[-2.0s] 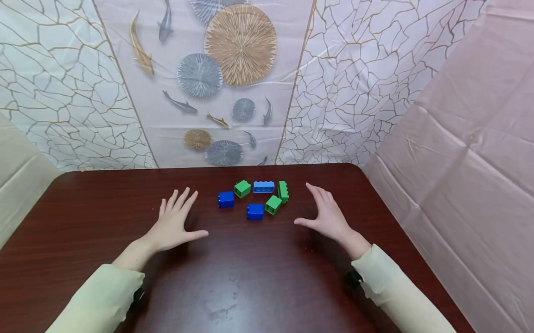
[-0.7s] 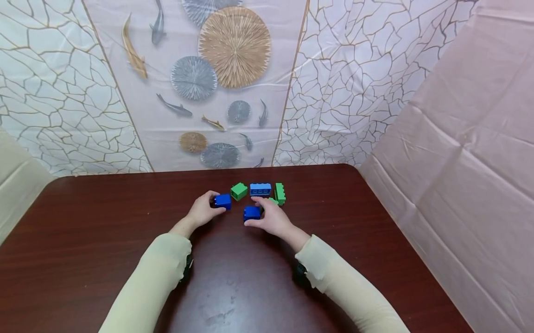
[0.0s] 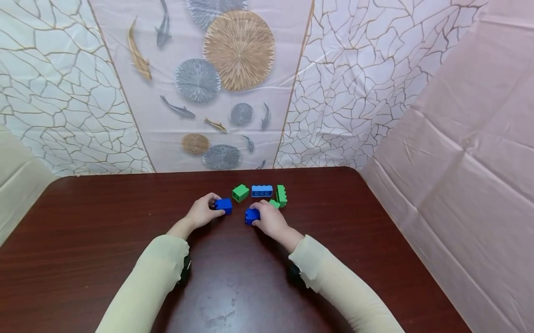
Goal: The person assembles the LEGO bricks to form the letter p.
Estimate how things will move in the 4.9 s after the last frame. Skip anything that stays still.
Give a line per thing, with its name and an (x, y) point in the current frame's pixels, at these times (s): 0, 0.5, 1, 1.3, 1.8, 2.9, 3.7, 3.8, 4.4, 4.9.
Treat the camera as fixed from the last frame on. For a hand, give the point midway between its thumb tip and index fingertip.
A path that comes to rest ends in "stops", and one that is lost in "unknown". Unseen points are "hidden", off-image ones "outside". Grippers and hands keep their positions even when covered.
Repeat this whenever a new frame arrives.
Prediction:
dark blue square brick: (224, 205) (219, 211) (230, 224) (235, 236) (240, 245) (240, 246) (240, 246) (240, 247) stops
dark blue square brick: (252, 216) (257, 218) (267, 215) (272, 216) (273, 217) (262, 216) (243, 227) (243, 229) (242, 235) (241, 237)
left hand: (228, 206) (230, 209) (241, 223) (248, 235) (252, 245) (247, 246) stops
right hand: (256, 215) (260, 215) (271, 214) (276, 213) (277, 215) (265, 213) (248, 224) (248, 227) (246, 233) (246, 238)

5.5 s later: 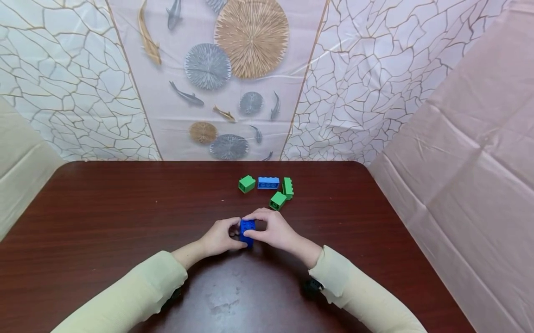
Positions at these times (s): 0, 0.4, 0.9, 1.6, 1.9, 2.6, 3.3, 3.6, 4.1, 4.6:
long green brick: (288, 188) (288, 188) (288, 188) (288, 188) (288, 188) (288, 188) (289, 187) (288, 186) (293, 186) (299, 180)
right hand: (249, 225) (248, 226) (253, 226) (255, 228) (254, 228) (280, 197) (296, 184) (293, 189) (299, 185) (304, 180)

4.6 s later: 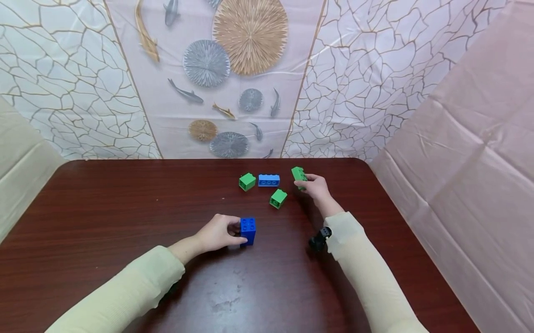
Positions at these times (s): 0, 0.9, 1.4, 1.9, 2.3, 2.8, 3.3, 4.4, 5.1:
long green brick: (300, 178) (283, 183) (268, 195) (259, 213) (256, 218) stops
right hand: (305, 178) (287, 184) (272, 196) (261, 213) (259, 218) (259, 222) (253, 221) (249, 220) (259, 220)

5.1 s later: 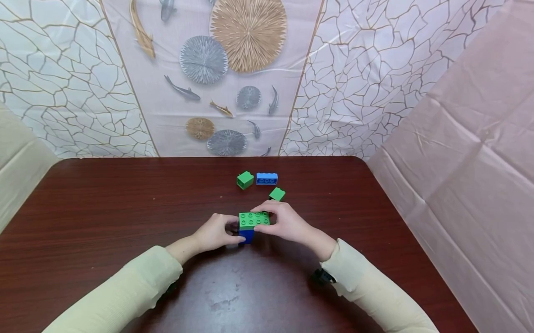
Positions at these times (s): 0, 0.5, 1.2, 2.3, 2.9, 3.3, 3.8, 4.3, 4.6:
green square brick: (277, 194) (277, 194) hidden (276, 196) (279, 193) (280, 188) (273, 183) (262, 191) (255, 198)
left hand: (252, 233) (253, 226) stops
right hand: (258, 219) (257, 220) (270, 201) (282, 193) (283, 190) (283, 187) (275, 183) (263, 189) (257, 196)

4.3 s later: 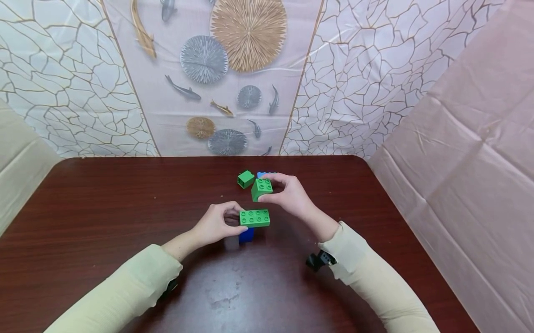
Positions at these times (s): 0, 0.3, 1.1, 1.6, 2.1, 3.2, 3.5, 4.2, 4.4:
green square brick: (262, 190) (256, 197) (249, 207) stops
right hand: (264, 188) (257, 195) (250, 207) (249, 209) (250, 208) (256, 207) (255, 208) (257, 206) (258, 201)

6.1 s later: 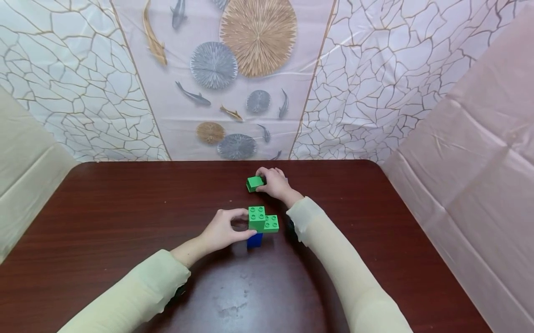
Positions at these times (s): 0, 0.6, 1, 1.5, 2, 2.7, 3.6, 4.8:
green square brick: (255, 184) (260, 174) (265, 174) (271, 177) (278, 185) (281, 204) (279, 212) (280, 214)
right hand: (262, 183) (264, 171) (269, 173) (272, 177) (279, 185) (283, 203) (280, 212) (281, 211)

